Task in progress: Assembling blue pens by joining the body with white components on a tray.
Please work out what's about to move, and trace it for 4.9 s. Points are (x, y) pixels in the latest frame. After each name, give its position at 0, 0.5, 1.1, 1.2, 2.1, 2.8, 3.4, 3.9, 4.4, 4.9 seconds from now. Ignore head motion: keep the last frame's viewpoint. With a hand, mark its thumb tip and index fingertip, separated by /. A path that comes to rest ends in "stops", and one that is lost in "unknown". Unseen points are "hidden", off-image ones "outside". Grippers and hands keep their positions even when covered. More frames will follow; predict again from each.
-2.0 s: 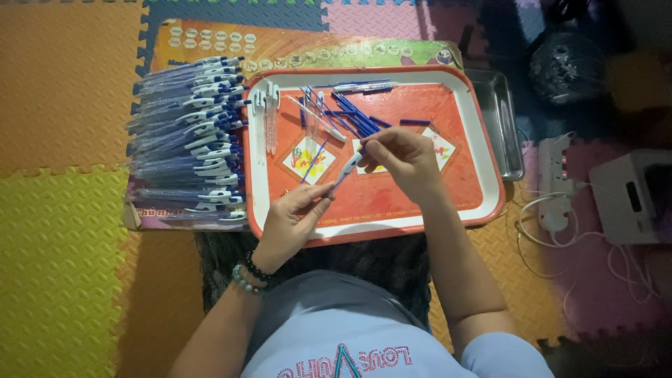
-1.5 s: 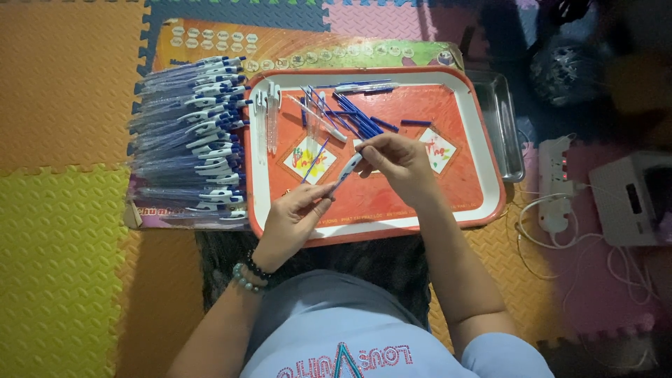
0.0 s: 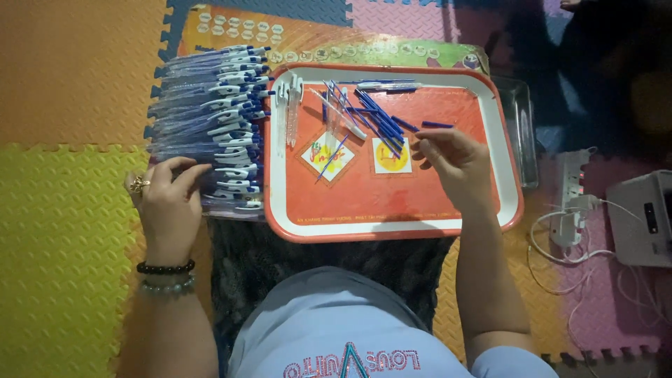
clear pen barrel with white clip: (342, 117) (342, 117) (353, 152) (354, 168) (348, 176) (354, 176) (354, 176) (347, 172) stops
thin blue ink refill: hidden hidden hidden hidden hidden hidden hidden hidden (383, 140) (390, 153)
left hand: (195, 182)/(209, 167) (211, 165)/(220, 155) (327, 174)/(335, 152) (334, 181)/(340, 161) (344, 191)/(347, 179) (347, 194)/(353, 178) (347, 195)/(353, 178) (341, 191)/(346, 176) stops
right hand: (421, 141)/(417, 132) (408, 130)/(409, 127) (378, 155)/(382, 147) (378, 169)/(379, 160) (455, 132)/(454, 125) (380, 149)/(381, 133) (376, 152)/(376, 143) (447, 115)/(449, 108) (412, 135)/(415, 132) (407, 156)/(409, 153)

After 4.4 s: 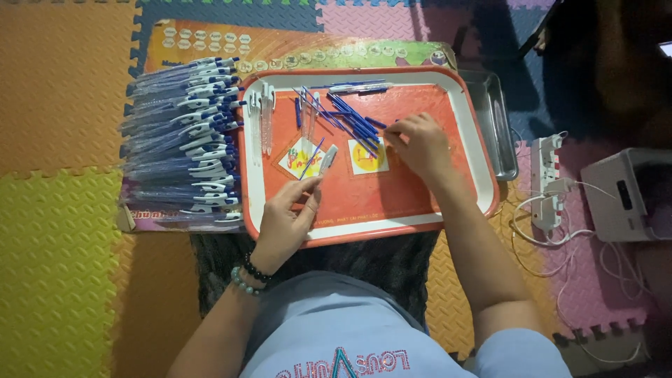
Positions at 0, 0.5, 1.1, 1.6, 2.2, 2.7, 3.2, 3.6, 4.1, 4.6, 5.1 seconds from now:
clear pen barrel with white clip: (320, 173) (320, 175) (323, 177) (332, 186) (336, 190) (330, 182) (332, 183) (329, 182) (340, 170) (344, 171) (338, 176)
thin blue ink refill: (359, 141) (367, 153) (376, 154) (410, 155) (384, 152) (333, 178) (333, 180) (331, 179) (342, 168) (353, 164) (389, 143)
left hand: (317, 193)/(320, 178) (317, 196)/(320, 178) (319, 197)/(323, 179) (329, 203)/(332, 187) (329, 206)/(336, 188) (324, 200)/(328, 183) (325, 200)/(330, 184) (325, 201)/(327, 182) (320, 208)/(313, 163) (318, 205)/(306, 160) (315, 201)/(303, 163)
right hand: (387, 134)/(390, 131) (383, 155)/(386, 152) (397, 165)/(396, 156) (441, 126)/(459, 116) (413, 122)/(427, 116) (354, 157)/(347, 144) (365, 145)/(363, 129) (353, 156)/(345, 138) (367, 141)/(367, 118) (382, 134)/(385, 115) (423, 124)/(429, 110)

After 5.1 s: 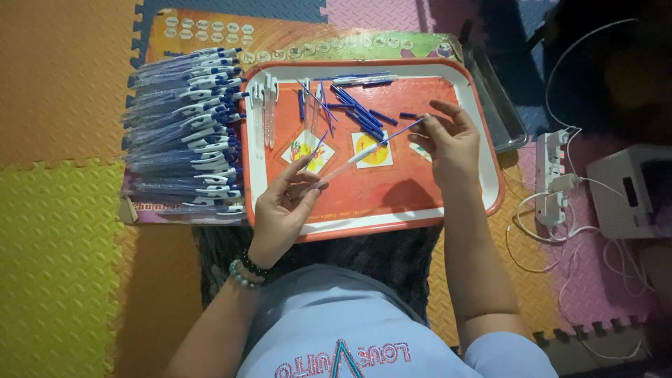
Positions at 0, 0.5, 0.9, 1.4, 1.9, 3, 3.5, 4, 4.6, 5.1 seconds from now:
clear pen barrel with white clip: (341, 169) (335, 173) (340, 171) (339, 170) (344, 171) (325, 173) (326, 172) (331, 175) stops
thin blue ink refill: (393, 136) (421, 135) (423, 133) (413, 142) (383, 143) hidden hidden hidden hidden hidden
blue pen plunger: hidden hidden hidden hidden (373, 132) (371, 132) (369, 143) (363, 141) (359, 141) (352, 146)
left hand: (318, 194)/(306, 156) (311, 188)/(303, 158) (307, 183)/(300, 156) (305, 181)/(298, 157) (324, 196)/(327, 176) (325, 199)/(329, 178) (325, 198)/(329, 178) stops
right hand: (428, 117)/(435, 103) (451, 112)/(468, 100) (467, 113)/(484, 99) (455, 121)/(472, 105) (415, 120)/(429, 106) (383, 140)/(378, 126) (370, 144)/(375, 139) (367, 133)/(368, 109) (366, 130)/(366, 115) (358, 136)/(357, 124)

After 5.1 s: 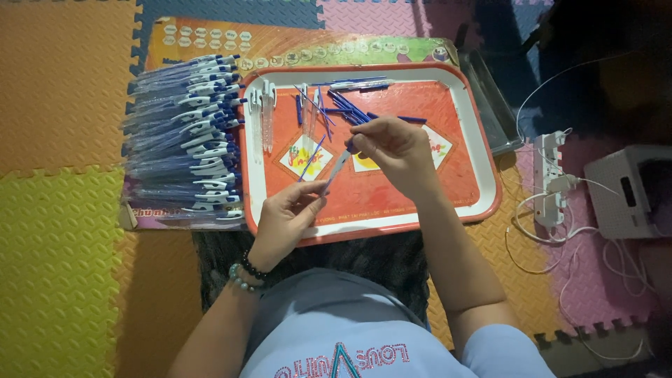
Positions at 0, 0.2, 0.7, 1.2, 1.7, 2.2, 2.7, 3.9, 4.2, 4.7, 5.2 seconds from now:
clear pen barrel with white clip: (333, 176) (333, 175) (333, 177) (327, 184) (195, 175) (195, 178) hidden hidden hidden hidden hidden
clear pen barrel with white clip: (306, 109) (306, 109) (306, 109) (306, 109) (306, 109) (306, 109) (306, 109) (313, 179) (301, 173) (324, 187) (328, 190)
left hand: (325, 204)/(328, 187) (324, 202)/(327, 185) (325, 202)/(328, 186) (330, 200)/(329, 178) (187, 189)/(197, 172) (185, 182)/(197, 181) (258, 174)/(267, 164) (313, 183)/(306, 157) (308, 184)/(300, 149) (326, 200)/(331, 179) (325, 202)/(333, 183)
right hand: (355, 139)/(354, 128) (354, 140)/(351, 133) (352, 147)/(352, 147) (342, 159)/(342, 156) (373, 147)/(371, 134) (381, 125)/(382, 119) (320, 142)/(317, 144) (459, 128)/(461, 127) (468, 195)/(476, 190) (390, 162)/(393, 153) (349, 174)/(351, 165)

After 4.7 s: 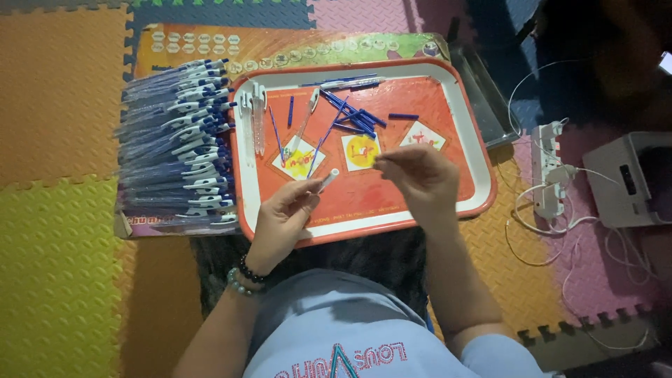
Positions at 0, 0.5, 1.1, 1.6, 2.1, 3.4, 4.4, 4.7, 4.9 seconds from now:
clear pen barrel with white clip: (316, 189) (319, 192) (308, 183) (310, 180) (306, 175) (291, 173) (313, 186) stops
thin blue ink refill: (315, 155) (315, 155) (315, 155) (315, 155) (315, 155) (308, 162) (304, 113) (293, 140) (287, 165)
blue pen plunger: hidden hidden hidden (363, 134) (368, 144) hidden (343, 144) (341, 158) (342, 177)
left hand: (318, 201)/(323, 180) (318, 204)/(325, 184) (305, 193)/(311, 173) (302, 190)/(307, 173) (301, 188)/(305, 171) (290, 181)/(288, 160) (309, 194)/(314, 172) stops
right hand: (381, 162)/(383, 152) (340, 176)/(341, 166) (359, 125)/(358, 119) (371, 143)/(371, 133) (371, 155)/(367, 139) (308, 151)/(318, 148) (338, 103)/(334, 105) (329, 118)/(327, 123) (319, 148)/(320, 147)

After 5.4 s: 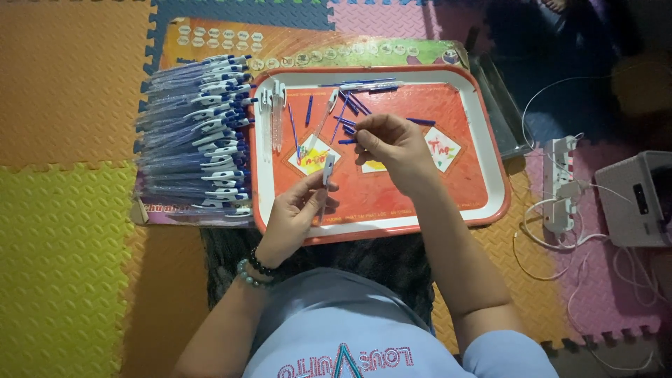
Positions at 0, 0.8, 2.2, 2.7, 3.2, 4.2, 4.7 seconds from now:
clear pen barrel with white clip: (324, 186) (330, 188) (324, 183) (325, 184) (261, 166) hidden hidden
blue pen plunger: (350, 142) (351, 160) (340, 155) hidden hidden hidden hidden
left hand: (323, 192)/(329, 170) (326, 194)/(335, 170) (320, 191)/(327, 172) (321, 191)/(328, 172) (262, 179)/(267, 157) (212, 148)/(221, 134) (314, 179)/(320, 170)
right hand: (359, 132)/(358, 126) (353, 148)/(355, 131) (341, 151)/(339, 151) (342, 152)/(340, 152) (370, 140)/(364, 135) (431, 109)/(431, 109) (418, 130)/(418, 121)

